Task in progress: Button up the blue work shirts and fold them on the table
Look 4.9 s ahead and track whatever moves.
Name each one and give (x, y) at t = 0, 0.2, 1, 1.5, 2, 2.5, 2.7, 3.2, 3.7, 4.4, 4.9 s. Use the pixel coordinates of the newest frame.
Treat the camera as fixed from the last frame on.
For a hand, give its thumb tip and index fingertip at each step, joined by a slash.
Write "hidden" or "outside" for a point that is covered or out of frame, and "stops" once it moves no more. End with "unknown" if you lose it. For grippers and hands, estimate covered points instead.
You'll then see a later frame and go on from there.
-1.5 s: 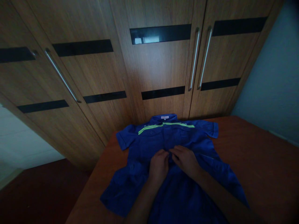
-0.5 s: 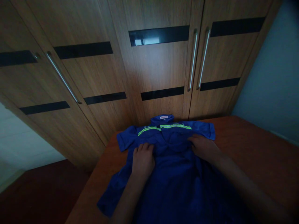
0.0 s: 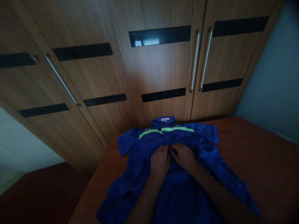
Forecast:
left hand: (168, 154)/(170, 149) (165, 151)/(169, 149) (165, 151)/(170, 151) (165, 152)/(170, 149) (148, 143)/(153, 137) (154, 153)/(158, 147) (165, 154)/(169, 146) (164, 150)/(168, 147) (165, 153)/(167, 146) (165, 151)/(170, 147) (166, 151)/(173, 150)
right hand: (172, 150)/(170, 151) (172, 151)/(169, 150) (173, 151)/(167, 150) (174, 148)/(170, 148) (191, 135)/(186, 134) (181, 145)/(175, 140) (170, 150)/(168, 149) (170, 150)/(167, 149) (172, 151)/(166, 148) (173, 149)/(169, 147) (175, 146)/(170, 143)

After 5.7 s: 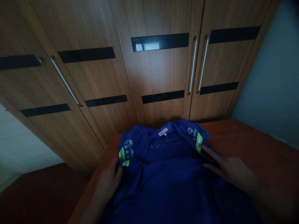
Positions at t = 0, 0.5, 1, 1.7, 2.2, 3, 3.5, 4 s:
blue work shirt with reflective stripe: (171, 177) (170, 181) (155, 183) (107, 144) (112, 147) (111, 150) stops
blue work shirt with reflective stripe: hidden hidden (176, 157) (176, 157) (176, 157) (177, 163) (175, 164) (170, 173)
left hand: (121, 165)/(124, 161) (130, 168)/(132, 161) (154, 163)/(147, 152) (122, 141)/(120, 130) (126, 146)/(123, 132) (146, 159)/(143, 151) (145, 160)/(145, 158) (148, 161)/(150, 154)
right hand: (208, 163)/(202, 147) (212, 155)/(210, 155) (150, 143)/(146, 142) (177, 159)/(174, 150) (181, 167)/(177, 156) (162, 182)/(159, 162) (169, 162)/(162, 157) (173, 156)/(167, 153)

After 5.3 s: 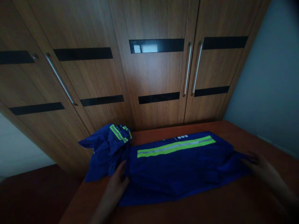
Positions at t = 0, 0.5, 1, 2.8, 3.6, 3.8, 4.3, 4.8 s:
blue work shirt with reflective stripe: (178, 168) (179, 169) (177, 161) (183, 177) (171, 169) stops
left hand: (130, 175)/(127, 159) (142, 173)/(146, 167) (150, 133)/(147, 122) (179, 205)/(183, 190) (156, 174)/(159, 177) (154, 182)/(162, 179) (170, 184)/(171, 183) (172, 181)/(174, 184)
right hand: (241, 157)/(241, 150) (218, 162)/(213, 160) (188, 125)/(188, 115) (180, 160)/(178, 159) (178, 126)/(176, 123) (178, 135)/(178, 134) (178, 159)/(177, 161) (176, 154)/(174, 153)

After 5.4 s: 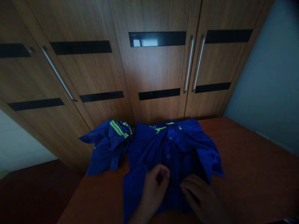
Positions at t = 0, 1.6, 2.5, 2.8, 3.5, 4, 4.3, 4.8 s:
blue work shirt with reflective stripe: (171, 163) (172, 166) (172, 166) (172, 166) (176, 170) stops
right hand: (186, 192)/(176, 190) (176, 183)/(173, 187) (179, 184)/(174, 183) (175, 181)/(171, 181) (221, 160)/(214, 157) (196, 181)/(186, 170) (185, 180)/(177, 180) (179, 172)/(173, 170)

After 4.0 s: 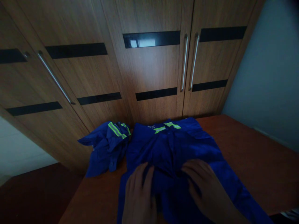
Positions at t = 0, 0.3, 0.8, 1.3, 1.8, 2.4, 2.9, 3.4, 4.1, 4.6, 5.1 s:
left hand: (143, 195)/(153, 169) (169, 190)/(173, 173) (163, 172)/(171, 167) (159, 168)/(166, 162) (139, 164)/(147, 160) (163, 160)/(164, 159) (165, 158)/(170, 158) (168, 162)/(171, 164) (165, 159)/(169, 159) stops
right hand: (193, 179)/(183, 168) (182, 178)/(175, 179) (176, 171)/(171, 170) (184, 161)/(178, 157) (198, 154)/(189, 151) (167, 148)/(169, 151) (179, 148)/(179, 147) unknown

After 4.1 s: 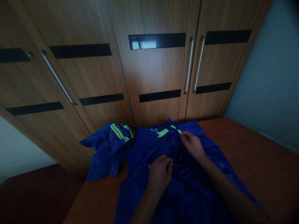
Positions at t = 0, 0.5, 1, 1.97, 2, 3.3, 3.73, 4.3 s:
left hand: (171, 163)/(175, 163) (169, 161)/(174, 161) (170, 162)/(175, 163) (152, 158)/(155, 157) (154, 158)/(156, 155) (167, 152)/(174, 151) (168, 151)/(174, 151) (159, 145)/(164, 143)
right hand: (181, 137)/(179, 137) (177, 162)/(172, 159) (177, 161)/(174, 162) (196, 149)/(191, 147) (194, 149)/(188, 146) (176, 151)/(171, 148) (174, 151)/(170, 148) (193, 139)/(189, 137)

